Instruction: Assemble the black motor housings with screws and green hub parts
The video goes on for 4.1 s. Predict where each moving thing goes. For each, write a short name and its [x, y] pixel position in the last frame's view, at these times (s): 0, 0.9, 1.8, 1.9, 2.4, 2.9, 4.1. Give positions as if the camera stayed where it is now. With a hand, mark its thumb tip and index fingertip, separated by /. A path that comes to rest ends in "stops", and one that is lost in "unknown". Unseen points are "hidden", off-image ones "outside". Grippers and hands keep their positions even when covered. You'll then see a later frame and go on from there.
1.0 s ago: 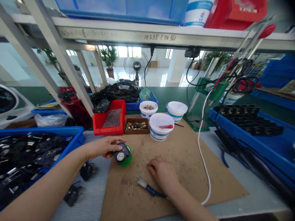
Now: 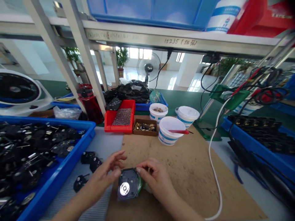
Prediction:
green solder wire spool: [138, 185] [139, 181] [125, 189] [125, 189] [124, 190] [141, 180] [124, 184]
left hand: [124, 170]/[127, 155] [133, 198]/[123, 172] [136, 201]/[123, 170] [136, 202]/[123, 171] [135, 201]/[124, 172] [133, 195]/[125, 172] [128, 195]/[131, 183]
right hand: [138, 169]/[136, 173] [151, 159]/[147, 156] [130, 167]/[128, 169] [128, 168]/[125, 171] [128, 172]/[126, 172] [165, 160]/[161, 159] [133, 201]/[136, 204]

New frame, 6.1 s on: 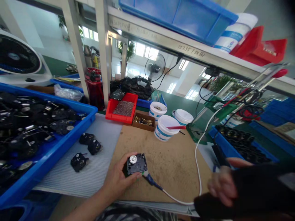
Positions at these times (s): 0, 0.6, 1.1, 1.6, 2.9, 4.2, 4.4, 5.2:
black motor housing with metal disc: [136, 164] [137, 167] [140, 169] [140, 169] [140, 171] [141, 165] [141, 164] [135, 160]
black electric screwdriver: hidden [125, 136] [121, 138] [131, 139] [118, 137] [148, 128] [150, 128] [272, 162]
green solder wire spool: hidden [129, 174] [129, 174] [130, 174] [129, 176] hidden hidden [141, 172]
left hand: [138, 173]/[137, 155] [142, 177]/[139, 157] [143, 177]/[139, 157] [143, 177]/[140, 157] [142, 174]/[140, 158] [143, 171]/[144, 167] [142, 171]/[144, 167] [143, 172]/[149, 165]

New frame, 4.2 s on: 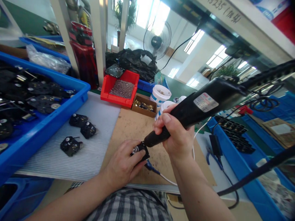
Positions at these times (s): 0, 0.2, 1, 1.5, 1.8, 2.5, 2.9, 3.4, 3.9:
black motor housing with metal disc: [140, 152] [140, 151] [134, 147] [128, 145] [128, 145] [129, 145] [129, 145] [129, 145] [135, 150]
black electric screwdriver: [194, 110] [193, 111] outside outside outside [278, 179] [279, 180] outside [259, 127]
left hand: [143, 159]/[144, 155] [142, 158]/[144, 155] [143, 160]/[151, 154] [170, 163]/[170, 163] [171, 165]/[170, 165] [146, 143]/[144, 148] [146, 144]/[144, 150] [146, 150]/[144, 148] [140, 156]/[145, 151]
right hand: [161, 115]/[165, 115] [157, 116]/[161, 118] [270, 160]/[257, 149] outside/[285, 173] [294, 183]/[276, 172] [257, 168]/[244, 160] [257, 170]/[242, 160] [270, 168]/[251, 156] [197, 124]/[196, 118]

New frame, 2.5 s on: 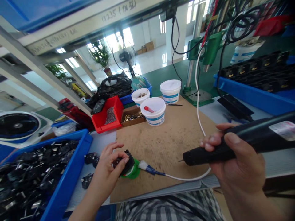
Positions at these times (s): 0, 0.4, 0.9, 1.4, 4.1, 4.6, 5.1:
black motor housing with metal disc: [124, 162] [126, 161] [127, 161] [133, 164] [104, 147] [127, 189] [132, 190]
green-tipped plug with white cable: [147, 168] [147, 168] [147, 168] [147, 168] [147, 168] [145, 166] [138, 197]
black electric screwdriver: [247, 140] [243, 142] [209, 142] [85, 139] [261, 128] stops
left hand: [124, 157]/[126, 162] [128, 157]/[130, 162] [131, 162]/[132, 161] [130, 169]/[131, 163] [97, 142]/[98, 135] [111, 182]/[121, 176] [121, 189]/[127, 175]
right hand: [228, 133]/[221, 127] [224, 137]/[218, 129] [196, 140]/[192, 129] [102, 140]/[108, 131] [197, 140]/[195, 131] [144, 170]/[140, 164] [139, 203]/[130, 187]

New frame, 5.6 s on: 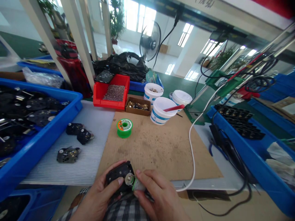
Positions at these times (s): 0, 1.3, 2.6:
right hand: [138, 189]/[135, 174] [141, 179]/[138, 189] [137, 187]/[132, 170]

